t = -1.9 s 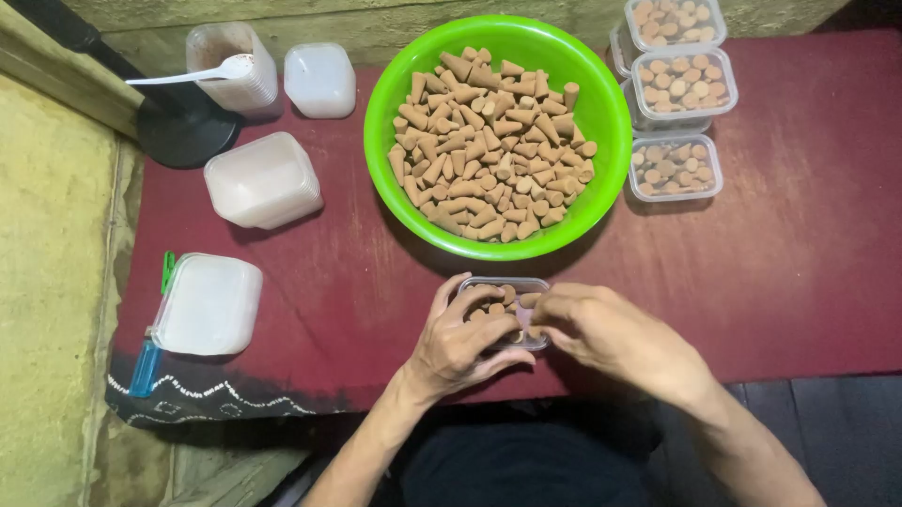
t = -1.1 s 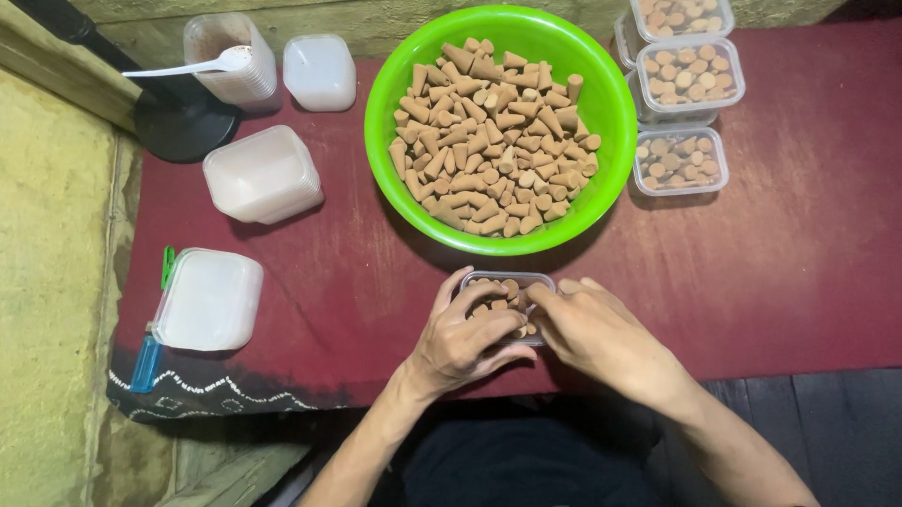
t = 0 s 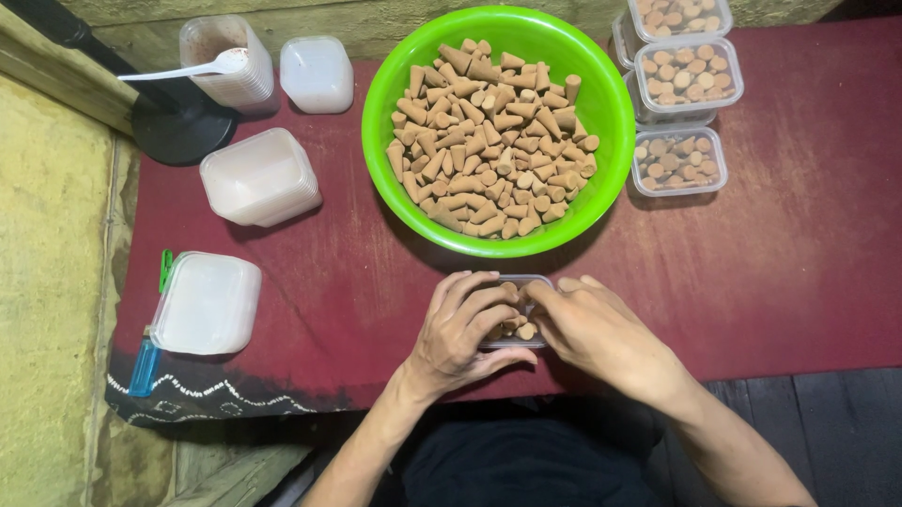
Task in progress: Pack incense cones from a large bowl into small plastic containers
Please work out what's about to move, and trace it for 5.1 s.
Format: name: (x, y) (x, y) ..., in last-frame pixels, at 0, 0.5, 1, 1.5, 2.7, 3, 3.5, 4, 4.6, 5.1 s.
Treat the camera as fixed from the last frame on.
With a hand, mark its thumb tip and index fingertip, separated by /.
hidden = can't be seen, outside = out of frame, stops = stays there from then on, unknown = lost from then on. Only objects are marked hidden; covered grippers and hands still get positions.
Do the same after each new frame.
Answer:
left hand: (539, 355)/(520, 312) (539, 355)/(517, 305) (540, 354)/(517, 298) (517, 336)/(503, 300) (498, 178)/(503, 175) (481, 181)/(492, 172) (502, 193)/(505, 184) (500, 200)/(500, 189) (493, 198)/(504, 189) (494, 194)/(501, 189)
right hand: (540, 329)/(533, 310) (538, 326)/(532, 307) (542, 323)/(534, 305) (532, 306)/(534, 303) (529, 206)/(532, 199) (532, 214)/(538, 210) (535, 208)/(544, 207) (544, 209)/(543, 190) (540, 202)/(541, 197) (589, 122)/(579, 107)

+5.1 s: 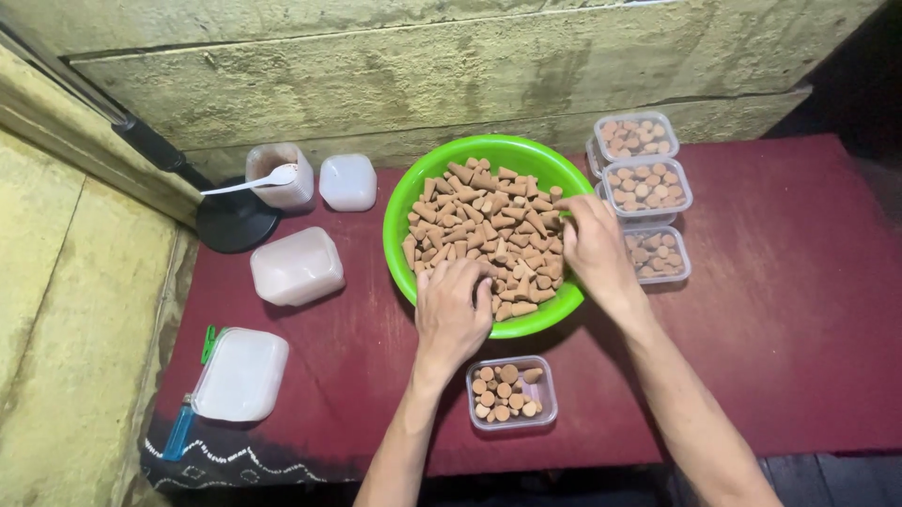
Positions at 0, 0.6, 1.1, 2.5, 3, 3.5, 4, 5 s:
brown incense cone: hidden hidden hidden (531, 284) (539, 360) hidden hidden (539, 402)
left hand: (487, 283)/(493, 279) (488, 270)/(490, 267) (454, 208)/(471, 173) (498, 293)/(502, 256) (497, 291)/(500, 268) (517, 347)/(524, 326) (523, 386)/(537, 338) (530, 312)/(511, 249)
right hand: (566, 224)/(556, 212) (562, 220)/(550, 194) (548, 211)/(535, 198) (525, 297)/(517, 260) (545, 371)/(525, 347) (539, 411)/(533, 391) (544, 408)/(537, 398) (558, 300)/(526, 260)

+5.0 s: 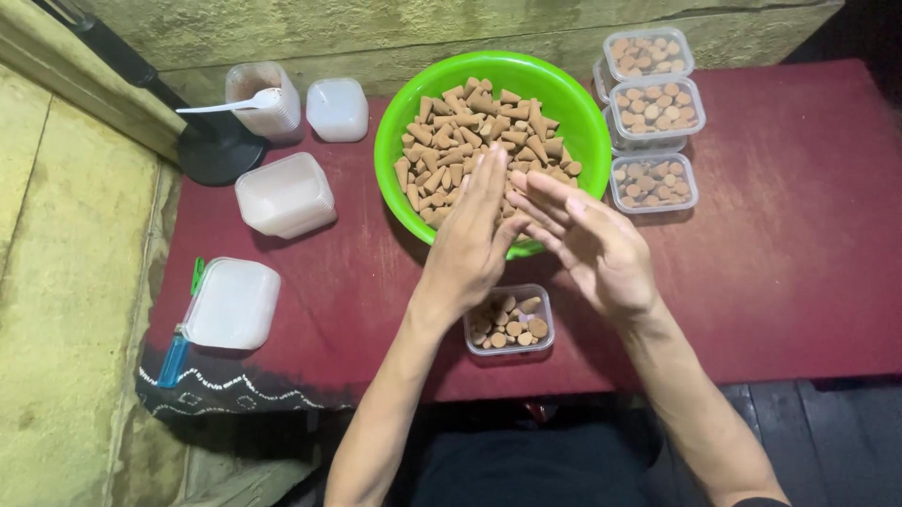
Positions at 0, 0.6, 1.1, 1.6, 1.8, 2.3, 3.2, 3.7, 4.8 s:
left hand: (532, 221)/(513, 155) (489, 176)/(491, 152) (485, 186)/(489, 168) (484, 187)/(490, 170) (484, 187)/(491, 170) (481, 188)/(492, 170) (461, 191)/(477, 155) (445, 205)/(453, 142) (459, 206)/(473, 150)
right hand: (562, 207)/(529, 170) (543, 190)/(537, 171) (536, 201)/(533, 191) (540, 201)/(533, 187) (537, 190)/(529, 169) (537, 188)/(529, 165) (553, 135)/(528, 113) (548, 140)/(524, 126) (544, 125)/(532, 109)

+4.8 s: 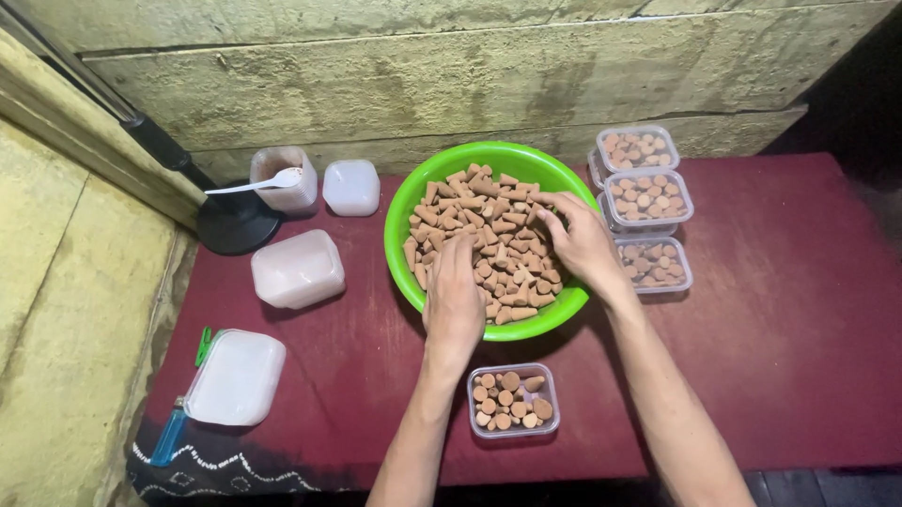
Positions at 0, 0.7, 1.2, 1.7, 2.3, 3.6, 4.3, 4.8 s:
brown incense cone: hidden hidden hidden hidden (477, 262) (509, 282) (514, 301) (535, 384)
left hand: (461, 285)/(476, 235) (474, 290)/(481, 243) (534, 244)/(538, 227) (537, 213)/(533, 214) (495, 263)/(487, 243) (513, 296)/(514, 271) (513, 318)/(510, 282) (526, 395)/(538, 369)
right hand: (541, 211)/(530, 197) (561, 203)/(554, 187) (564, 196)/(560, 179) (568, 195)/(565, 175) (542, 284)/(542, 260) (539, 396)/(533, 392) (539, 398)/(532, 392) (541, 386)/(544, 375)

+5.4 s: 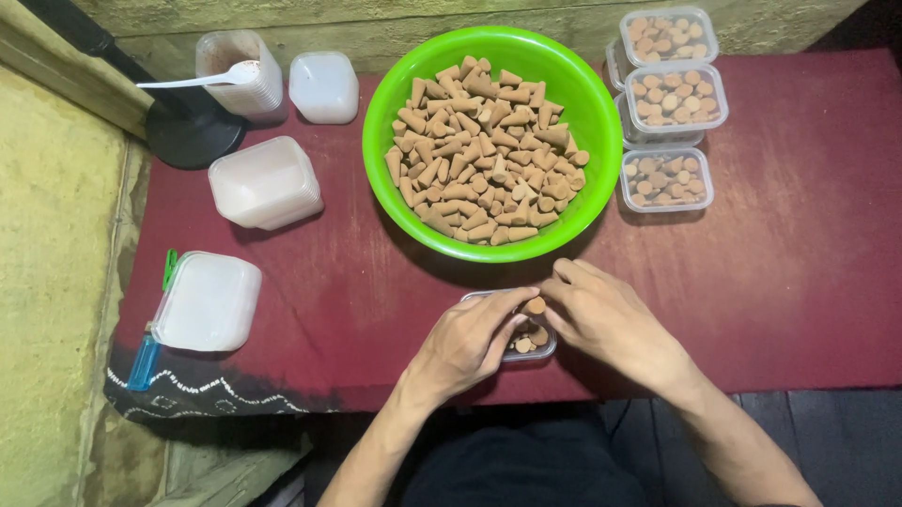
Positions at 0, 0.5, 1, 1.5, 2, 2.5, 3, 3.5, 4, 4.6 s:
brown incense cone: (534, 306) (528, 307) (526, 304) (522, 304) (524, 305) (518, 293) (537, 309) (534, 322) (536, 306) hidden
left hand: (526, 316)/(541, 288) (518, 319)/(532, 291) (517, 315)/(531, 288) (512, 315)/(526, 289) (516, 315)/(529, 288) (511, 303)/(521, 277) (530, 316)/(543, 290) (523, 328)/(540, 305) (526, 318)/(534, 282) (520, 320)/(513, 287)
right hand: (541, 314)/(556, 311) (541, 318)/(544, 313) (545, 311)/(539, 307) (530, 314)/(538, 307) (532, 316)/(538, 306) (532, 315)/(537, 297) (540, 315)/(531, 281) (529, 318)/(529, 277) (543, 323)/(521, 283) (532, 310)/(522, 305)

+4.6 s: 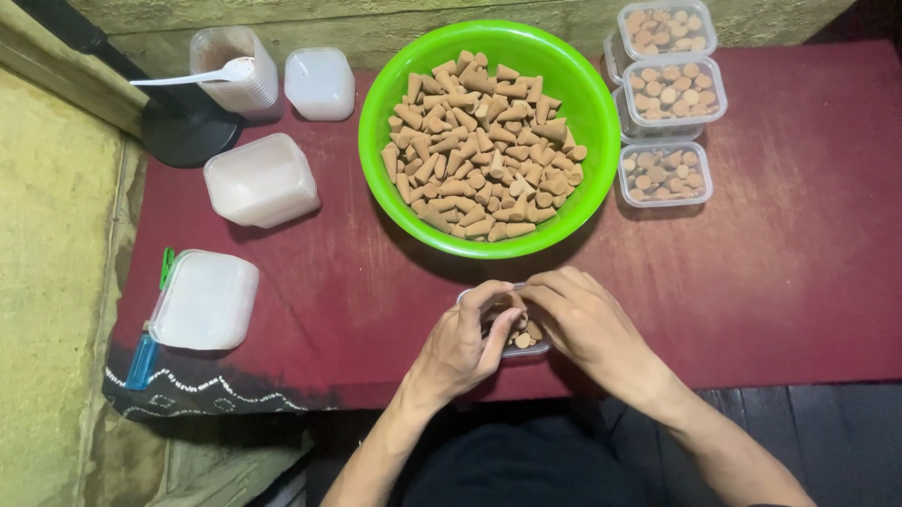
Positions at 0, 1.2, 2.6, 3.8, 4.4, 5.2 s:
brown incense cone: hidden hidden hidden (539, 209) (540, 302) hidden
left hand: (518, 316)/(511, 284) (503, 300)/(511, 280) (478, 191)/(484, 154) (511, 246)/(515, 224) (515, 323)/(511, 319) (516, 324)/(520, 315)
right hand: (530, 306)/(520, 302) (541, 302)/(531, 291) (595, 210)/(585, 174) (537, 209)/(540, 193) (542, 317)/(537, 313) (540, 316)/(544, 321)

